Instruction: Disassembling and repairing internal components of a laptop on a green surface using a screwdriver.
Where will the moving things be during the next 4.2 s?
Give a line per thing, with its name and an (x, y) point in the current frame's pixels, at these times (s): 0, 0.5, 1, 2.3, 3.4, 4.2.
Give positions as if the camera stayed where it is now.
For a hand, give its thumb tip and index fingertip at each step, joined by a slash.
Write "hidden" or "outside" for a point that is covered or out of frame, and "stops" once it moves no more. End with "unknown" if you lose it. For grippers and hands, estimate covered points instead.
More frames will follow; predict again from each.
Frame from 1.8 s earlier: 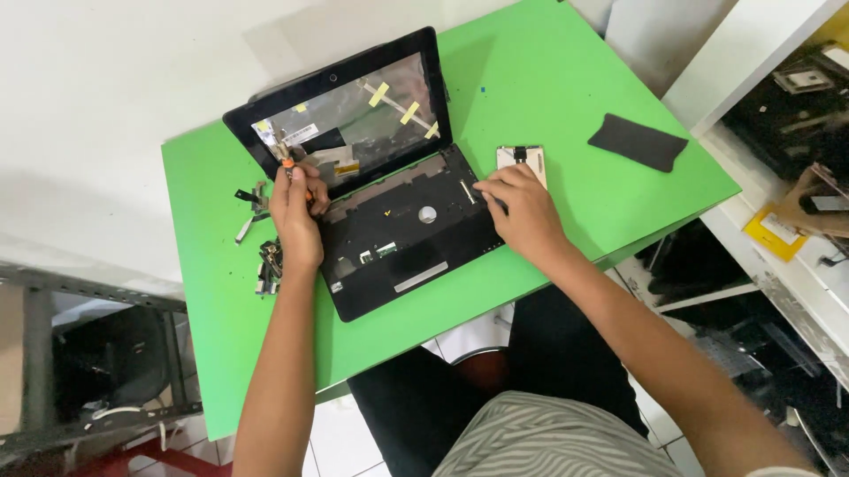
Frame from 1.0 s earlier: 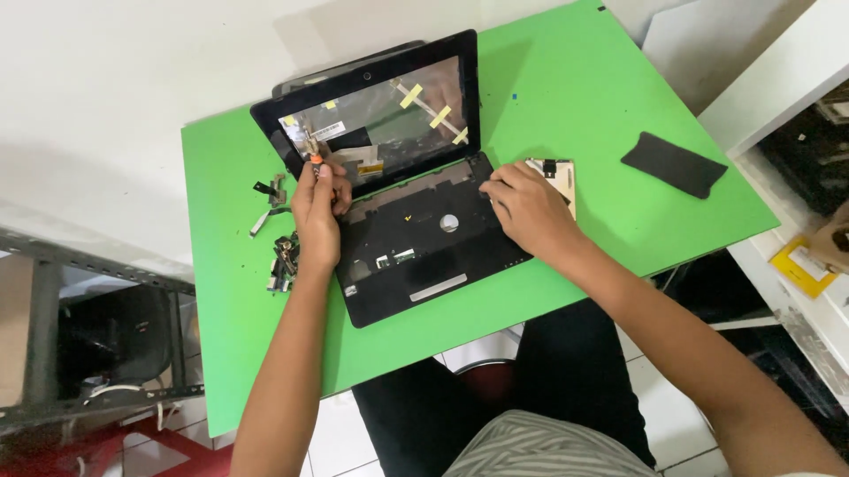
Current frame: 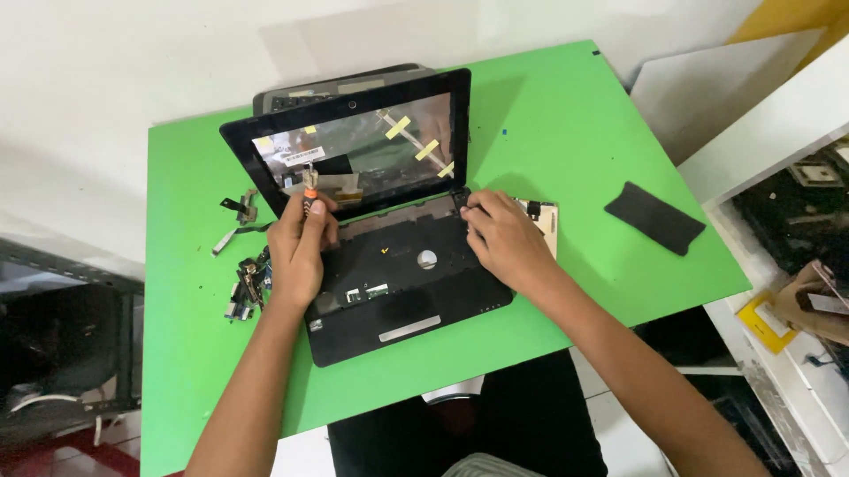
orange and black screwdriver: (310, 201) (298, 196) (262, 188) (228, 190) (241, 194) (285, 199)
left hand: (318, 203)/(337, 209) (302, 198)/(325, 204) (262, 191)/(294, 195) (228, 190)/(259, 187) (248, 191)/(264, 175) (295, 205)/(302, 188)
right hand: (472, 225)/(467, 219) (422, 248)/(406, 245) (354, 250)/(347, 251) (317, 274)/(285, 273) (344, 235)/(333, 237) (367, 301)/(356, 303)

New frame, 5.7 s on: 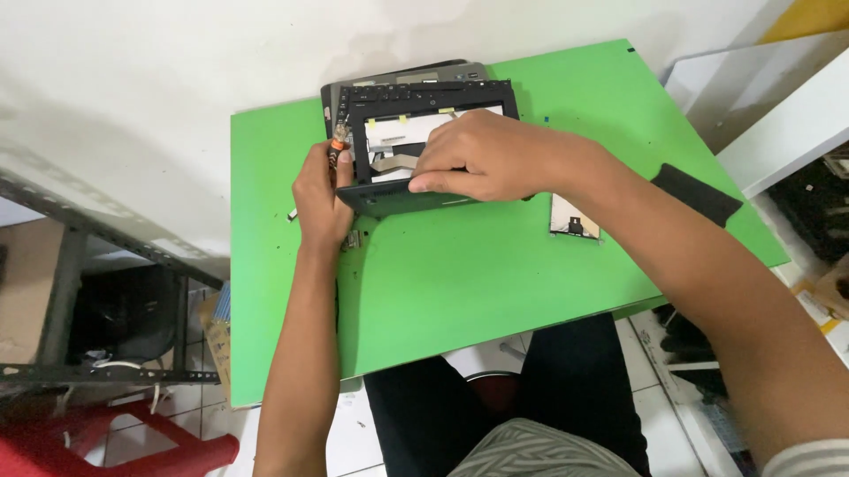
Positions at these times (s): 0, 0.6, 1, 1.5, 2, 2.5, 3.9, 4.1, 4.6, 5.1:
black netbook laptop: (424, 166) (439, 168) (448, 169) (439, 139) (431, 129) (436, 154) (434, 151) (431, 155) stops
black wiping pad: hidden hidden hidden hidden hidden hidden hidden (534, 159) (536, 202) (464, 162)
left hand: (344, 153)/(345, 145) (346, 174)/(346, 171) (370, 182)/(357, 180) (358, 142)/(344, 127) (353, 126)/(359, 134) (366, 141)/(366, 170) (359, 142)/(353, 151) (358, 147)/(351, 155) (357, 147)/(351, 156) (340, 151)/(354, 164)
right hand: (407, 184)/(447, 197) (401, 145)/(420, 147) (404, 154)/(424, 136) (382, 97)/(404, 81) (374, 67)/(411, 78) (400, 79)/(403, 73) (477, 180)/(464, 172) (526, 140)/(516, 129) (529, 194)/(523, 182) (455, 153)/(448, 145)

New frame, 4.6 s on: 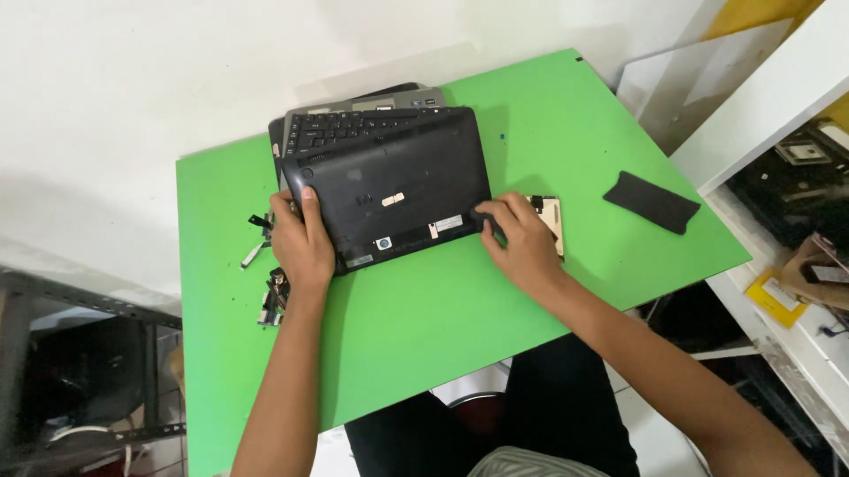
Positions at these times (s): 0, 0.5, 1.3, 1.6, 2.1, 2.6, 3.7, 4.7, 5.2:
black netbook laptop: (390, 189) (392, 190) (397, 190) (397, 189) (386, 190) (392, 199) (447, 239) (446, 251) (433, 240)
orange and black screwdriver: hidden hidden hidden (287, 205) (290, 209) (289, 215) (322, 219) (320, 205) hidden
black wiping pad: (496, 229) (417, 198) hidden hidden hidden hidden (534, 281) (545, 339) (530, 326)
left hand: (304, 191)/(302, 199) (288, 197)/(306, 207) (286, 190)/(295, 195) (297, 190)/(301, 188) (307, 195)/(300, 195) (314, 205)/(297, 196) (342, 209)/(330, 214) (336, 205)/(336, 190) (297, 175)/(315, 202)
right hand: (488, 222)/(480, 211) (407, 188)/(399, 182) (329, 168)/(315, 166) (348, 205)/(340, 206) (436, 187)/(431, 190) (420, 177)/(421, 98) (502, 272)/(499, 274) (525, 331)/(513, 335) (508, 334)/(498, 321)

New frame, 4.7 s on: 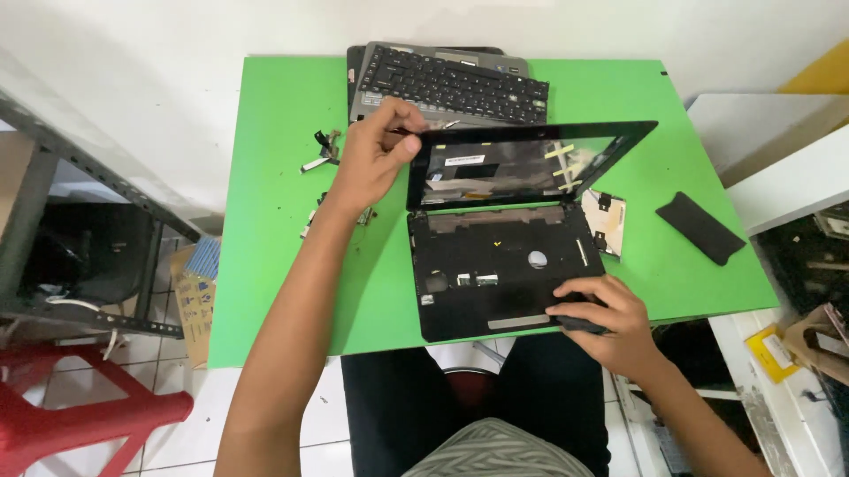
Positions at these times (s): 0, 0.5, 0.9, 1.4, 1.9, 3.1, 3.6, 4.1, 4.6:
black netbook laptop: (501, 216) (496, 203) (491, 200) (479, 200) (483, 200) (497, 189) stops
orange and black screwdriver: (402, 134) hidden hidden hidden hidden (491, 166) (512, 153) stops
black wiping pad: (580, 322) (569, 306) (563, 306) (574, 191) (477, 129) (534, 179) (524, 172) (511, 187) (514, 185)
left hand: (421, 136)/(418, 124) (383, 99)/(389, 132) (369, 82)/(372, 123) (390, 121)/(388, 118) (391, 125)/(397, 129) (489, 180)/(495, 150) (494, 189)/(492, 170) (489, 204)/(494, 172) (501, 201)/(497, 174)
right hand: (559, 310)/(549, 311) (544, 309)/(539, 294) (535, 311)/(534, 298) (551, 189)/(567, 159) (482, 129)/(474, 119) (516, 172)/(511, 166) (520, 165)/(515, 145) (513, 188)/(500, 172) (511, 188)/(503, 170)

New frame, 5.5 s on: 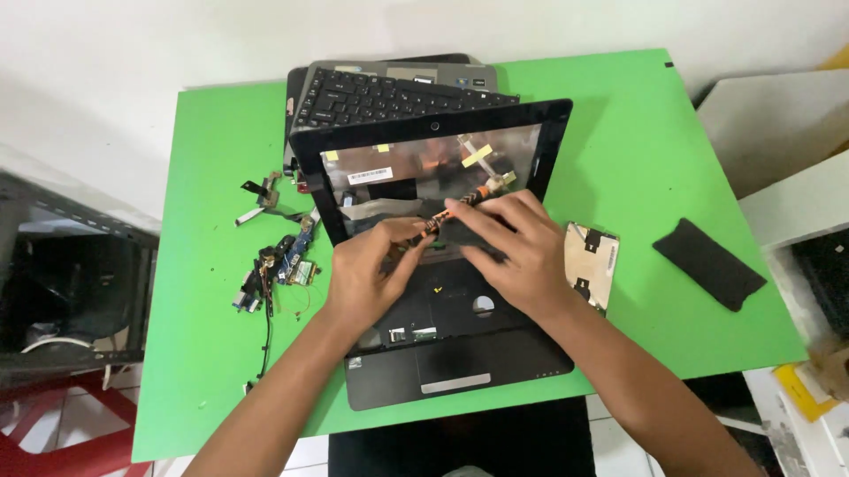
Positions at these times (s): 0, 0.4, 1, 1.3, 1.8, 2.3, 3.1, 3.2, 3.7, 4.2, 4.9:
orange and black screwdriver: (452, 212) (453, 217) (461, 210) (458, 214) (458, 219) (460, 219) (443, 247) (447, 241) (434, 229) (446, 237) (398, 263)
black wiping pad: (475, 238) (479, 233) (489, 239) (515, 222) (497, 246) (475, 253) (469, 242) (472, 233) (468, 237) (506, 244) (598, 234)
left hand: (427, 243)/(427, 223) (431, 244)/(429, 227) (425, 245)/(399, 206) (421, 247)/(387, 214) (426, 245)/(422, 227) (438, 247)/(429, 228) (430, 254)/(418, 232) (424, 245)/(426, 226) (417, 244)/(417, 225) (422, 245)/(424, 226) (389, 241)/(368, 244)
right hand: (462, 230)/(452, 207) (464, 223)/(457, 210) (463, 232)/(478, 223) (510, 205)/(521, 205) (466, 229)/(482, 228) (448, 243)/(455, 238) (453, 242)/(456, 249) (461, 231)/(470, 248) (454, 228)/(460, 227) (464, 228)/(475, 228) (568, 255)/(591, 223)

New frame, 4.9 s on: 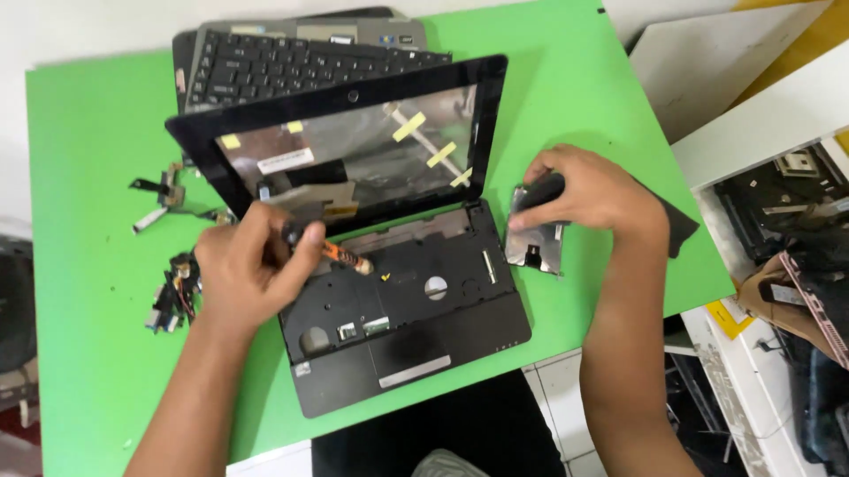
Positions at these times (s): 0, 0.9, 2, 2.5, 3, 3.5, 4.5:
orange and black screwdriver: (332, 250) (328, 336) stops
black wiping pad: (541, 193) hidden (368, 255) (376, 204) (356, 222) (373, 192) (359, 233)
silver hard drive caddy: (536, 235) hidden (339, 230) (337, 236) (325, 216) (351, 241) (358, 235)
left hand: (318, 227)/(294, 233) (311, 229)/(264, 252) (329, 233)/(338, 224) (337, 240)/(345, 230) (306, 216)/(335, 207) (320, 222)/(344, 224) (363, 249)/(349, 213)

